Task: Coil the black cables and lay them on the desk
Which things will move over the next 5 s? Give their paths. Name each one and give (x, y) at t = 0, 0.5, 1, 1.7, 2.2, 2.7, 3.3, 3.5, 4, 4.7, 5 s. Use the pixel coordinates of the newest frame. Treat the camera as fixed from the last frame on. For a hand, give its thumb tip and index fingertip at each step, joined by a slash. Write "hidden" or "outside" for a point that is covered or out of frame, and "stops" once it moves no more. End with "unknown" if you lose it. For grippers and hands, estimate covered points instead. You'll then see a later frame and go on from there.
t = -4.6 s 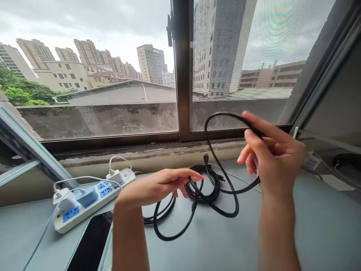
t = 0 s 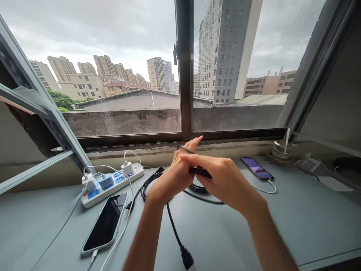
black HDMI cable: (195, 181) (195, 162) (202, 161) (205, 157) (214, 147) (203, 137) (194, 154) (191, 155) (197, 153) (193, 149) (193, 150)
left hand: (191, 169)/(204, 138) (186, 145)/(189, 143) (185, 150)/(190, 147) (187, 142)/(187, 157) (218, 157)/(231, 176) (184, 136)/(183, 133) (185, 140)/(183, 137) (179, 135)/(184, 142) (190, 131)/(176, 150) (190, 135)/(173, 155) (190, 136)/(173, 154)
right hand: (202, 172)/(179, 157) (200, 153)/(195, 139) (216, 149)/(208, 143) (213, 144)/(210, 136) (225, 150)/(232, 133) (210, 139)/(225, 114) (202, 144)/(200, 132) (202, 143)/(197, 135) (198, 142)/(197, 139) (199, 137)/(203, 132) (197, 142)/(205, 146)

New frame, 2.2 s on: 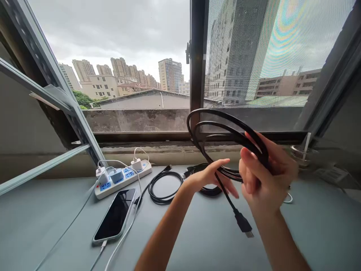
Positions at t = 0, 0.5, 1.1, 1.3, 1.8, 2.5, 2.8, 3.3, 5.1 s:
black HDMI cable: (226, 147) (214, 135) (203, 151) (200, 151) (205, 150) (202, 146) (202, 146) (205, 154) (223, 152)
left hand: (229, 158)/(243, 179) (194, 134)/(193, 131) (195, 138)/(192, 135) (189, 132)/(194, 140) (201, 129)/(185, 148) (202, 133)/(182, 153) (200, 133)/(182, 151) (197, 133)/(183, 149) (207, 148)/(212, 166)
right hand: (240, 150)/(250, 132) (222, 138)/(239, 112) (213, 143)/(212, 130) (213, 142)/(208, 133) (209, 141)/(207, 137) (210, 136)/(215, 131) (207, 140)/(215, 145) (211, 134)/(209, 153) (233, 140)/(240, 136)

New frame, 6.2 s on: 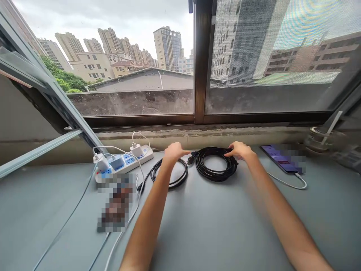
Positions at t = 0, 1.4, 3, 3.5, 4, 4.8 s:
black HDMI cable: (169, 173) (196, 127) (224, 119) (220, 110) (225, 122) (183, 129)
left hand: (192, 155)/(185, 158) (198, 109)/(213, 118) (131, 103)/(145, 106) (99, 117)/(117, 116) (139, 89)/(157, 107) (167, 79)/(173, 101)
right hand: (226, 155)/(229, 149) (204, 128)/(186, 128) unknown

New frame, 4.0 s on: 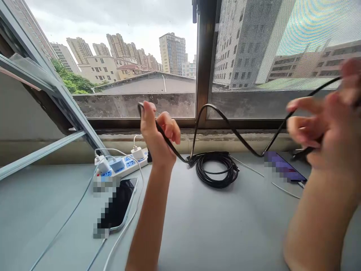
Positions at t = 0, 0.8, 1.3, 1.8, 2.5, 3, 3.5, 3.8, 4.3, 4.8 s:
black HDMI cable: (226, 132) (182, 136) (210, 147) (231, 145) (220, 133) (241, 140) (238, 145) (219, 119) (213, 145) (208, 157)
left hand: (142, 97)/(159, 114) (169, 90)/(175, 109) (218, 123)/(207, 141) (210, 119)/(195, 114) (198, 112)/(188, 140) (213, 130)/(210, 146) unknown
right hand: (299, 104)/(323, 62) (213, 130)/(210, 116) (209, 148)/(211, 115) (236, 126)/(235, 110) (238, 120)/(255, 91) (264, 119)/(267, 99) (252, 143)/(263, 123) (238, 116)/(246, 103) (228, 128)/(220, 117) (224, 138)/(224, 125)

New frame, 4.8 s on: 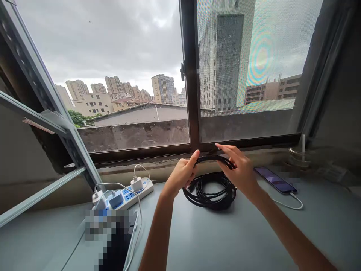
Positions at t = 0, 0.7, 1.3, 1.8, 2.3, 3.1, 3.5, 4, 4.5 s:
black HDMI cable: (209, 178) (228, 194) (229, 191) (226, 169) (219, 174) (223, 189) (223, 189) (220, 187) (217, 187)
left hand: (201, 151)/(189, 172) (231, 174)/(210, 179) (222, 168)/(212, 178) (215, 155)/(214, 165) (206, 164)/(205, 178) unknown
right hand: (219, 160)/(216, 149) (240, 177)/(246, 191) (248, 172)/(244, 174) (233, 177)/(234, 169) (235, 174)/(233, 170) (233, 183)/(234, 175) (237, 185)/(235, 178) (233, 185)/(235, 185) (232, 184)/(229, 181)

